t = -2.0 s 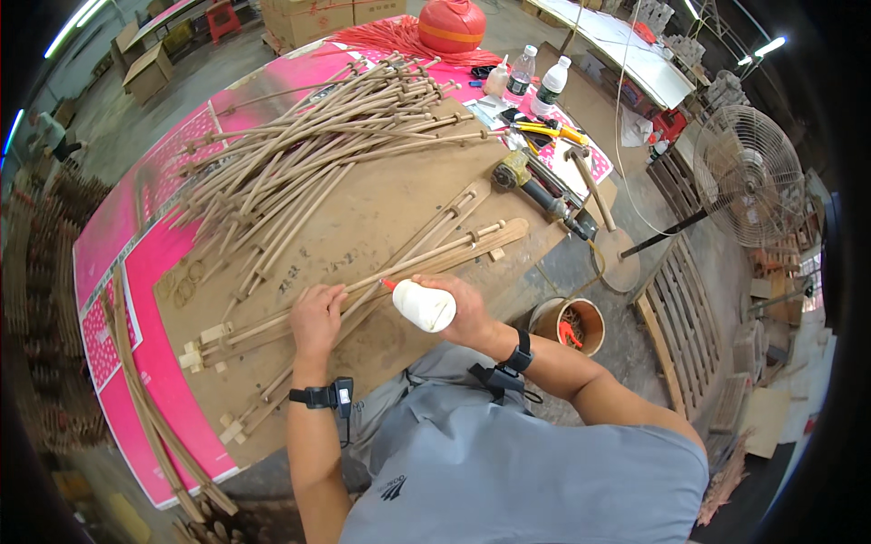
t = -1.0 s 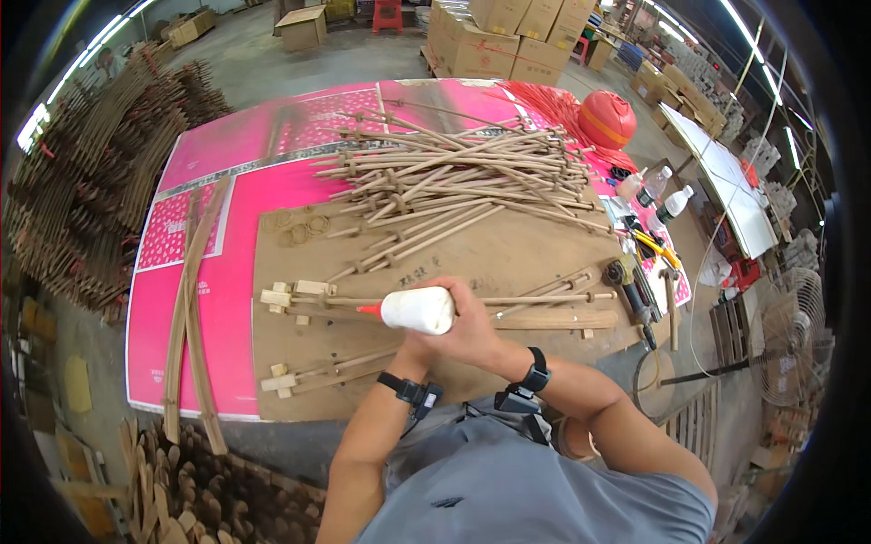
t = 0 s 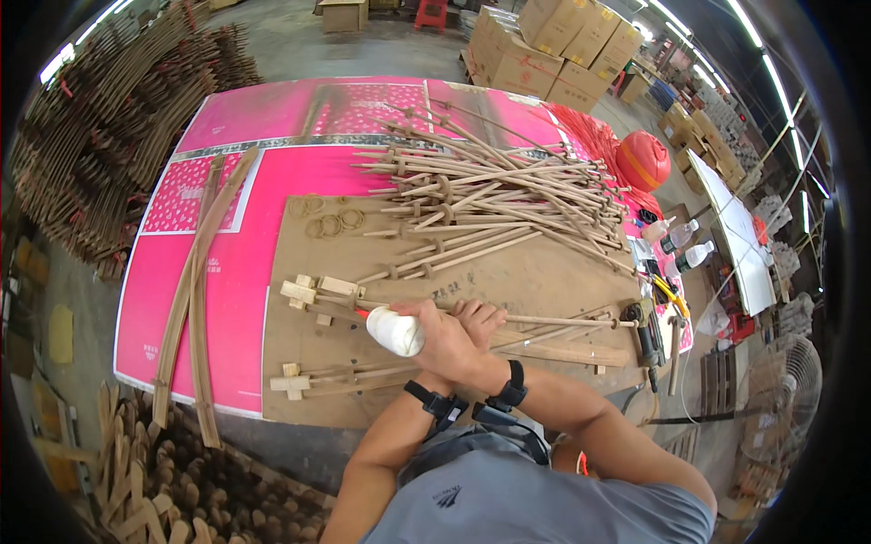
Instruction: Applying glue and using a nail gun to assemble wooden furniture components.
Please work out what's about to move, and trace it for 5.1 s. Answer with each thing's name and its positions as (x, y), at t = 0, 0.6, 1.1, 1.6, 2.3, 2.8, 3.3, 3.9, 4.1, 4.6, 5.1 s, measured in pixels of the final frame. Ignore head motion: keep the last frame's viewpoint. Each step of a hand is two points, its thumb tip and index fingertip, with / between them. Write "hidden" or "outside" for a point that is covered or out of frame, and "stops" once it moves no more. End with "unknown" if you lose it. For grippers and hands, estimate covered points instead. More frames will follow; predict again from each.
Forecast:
white glue bottle with red nozzle: (393, 330) (396, 328) (564, 339) (538, 387) stops
yellow and black pneumatic nail gun: (645, 333) (645, 333) (645, 333) (645, 333) (645, 333) (640, 332) (655, 313) (580, 336) stops
left hand: (497, 328)/(500, 316) (495, 330)/(499, 316) (487, 334)/(488, 324) (466, 335)/(468, 327) (457, 330)/(459, 323) (463, 334)/(466, 326) (471, 337)/(473, 329) (474, 338)/(474, 330) stops
right hand: (400, 341)/(403, 307) (397, 344)/(411, 310) (564, 342)/(552, 329) (529, 378)/(506, 385) (583, 378)/(562, 403) (627, 345)/(643, 331) (643, 322)/(648, 319) (560, 353)/(564, 345) (553, 356)/(559, 349) stops

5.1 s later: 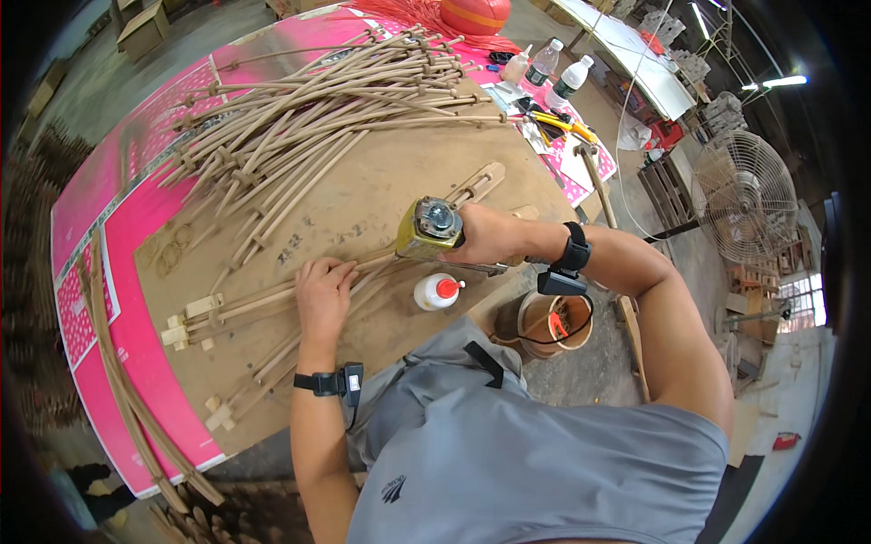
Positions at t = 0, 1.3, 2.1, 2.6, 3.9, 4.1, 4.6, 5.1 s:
yellow and black pneumatic nail gun: (440, 231) (462, 206) (538, 166) (555, 185) stops
left hand: (352, 275)/(350, 266) (348, 273)/(346, 265) (360, 269)/(356, 262) (361, 267)/(358, 263) (360, 271)/(356, 265) (360, 273)/(356, 267) (352, 274)/(348, 265) (323, 280)/(318, 270)
right hand: (442, 260)/(446, 244) (457, 239)/(455, 217) (545, 176)/(543, 152) (493, 234)/(492, 234) (486, 243)/(498, 253) (484, 247)/(496, 257) (480, 253)/(493, 264) (463, 253)/(475, 263)

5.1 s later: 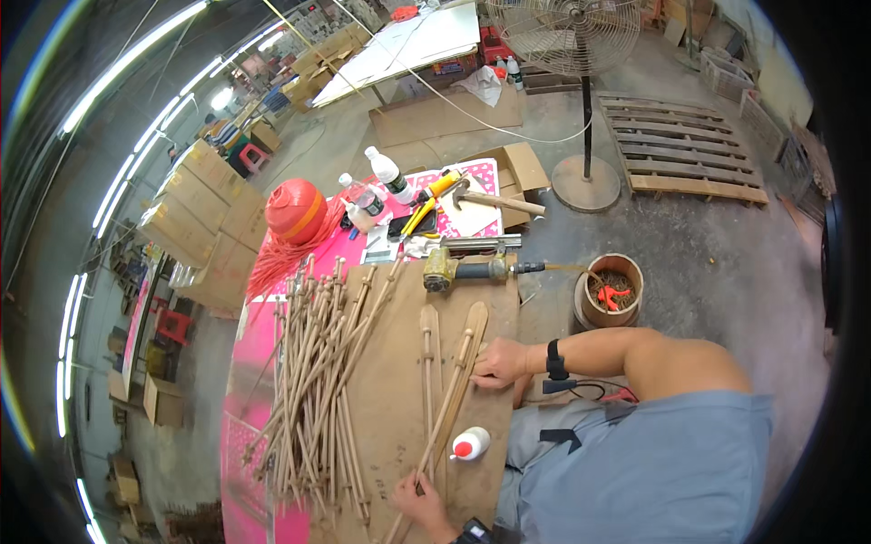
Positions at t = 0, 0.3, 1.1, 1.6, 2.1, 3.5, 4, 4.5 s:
crossed wooden slat and dowel assembly: (438, 435) (438, 435) (438, 435) (438, 435) (421, 462) (364, 536) outside (459, 525)
left hand: (424, 476)/(416, 474) (423, 475)/(414, 472) (428, 475)/(420, 473) (455, 488)/(404, 474) (443, 490)/(397, 478) outside outside (512, 543)/outside
right hand: (475, 380)/(491, 374) (474, 379)/(489, 374) (476, 381)/(492, 374) (482, 349)/(496, 345) (487, 366)/(498, 364) (479, 373)/(496, 368) (497, 374)/(517, 365) outside/(454, 536)

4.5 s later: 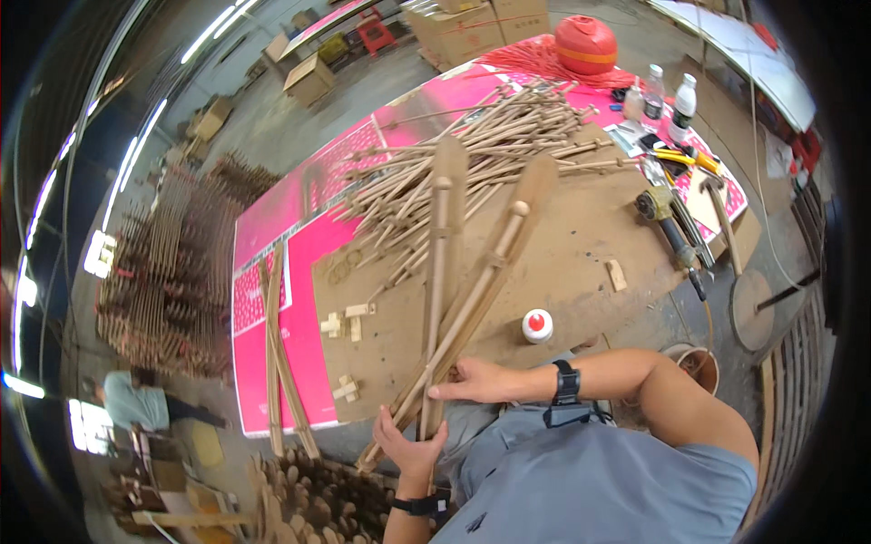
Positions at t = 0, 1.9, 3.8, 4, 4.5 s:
crossed wooden slat and dowel assembly: (435, 367) (443, 470) (442, 416) (440, 425) (437, 445)
left hand: (440, 425)/(379, 407) (372, 478)/(365, 468) (426, 408)/(441, 392) (414, 405)/(427, 389) (417, 420)/(437, 410)
right hand: (434, 392)/(427, 371) (341, 270)/(343, 269) (463, 389)/(448, 392) (444, 381)/(421, 376) (425, 356)/(399, 315)

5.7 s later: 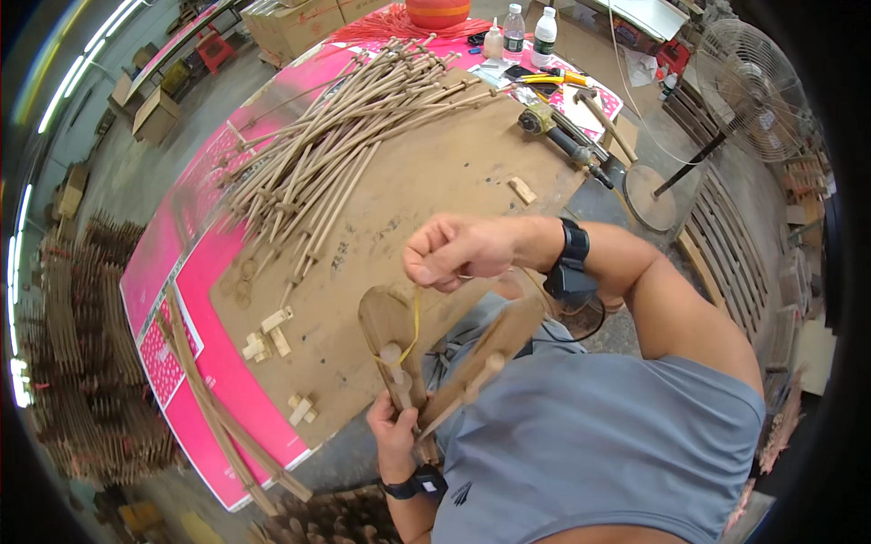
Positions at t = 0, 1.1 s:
crossed wooden slat and dowel assembly: (425, 405) (365, 408)
yellow rubber band: (408, 340) (279, 322)
left hand: (415, 408)/(412, 386) (347, 393)/(342, 379)
right hand: (424, 279)/(431, 283) (420, 349)/(411, 323)

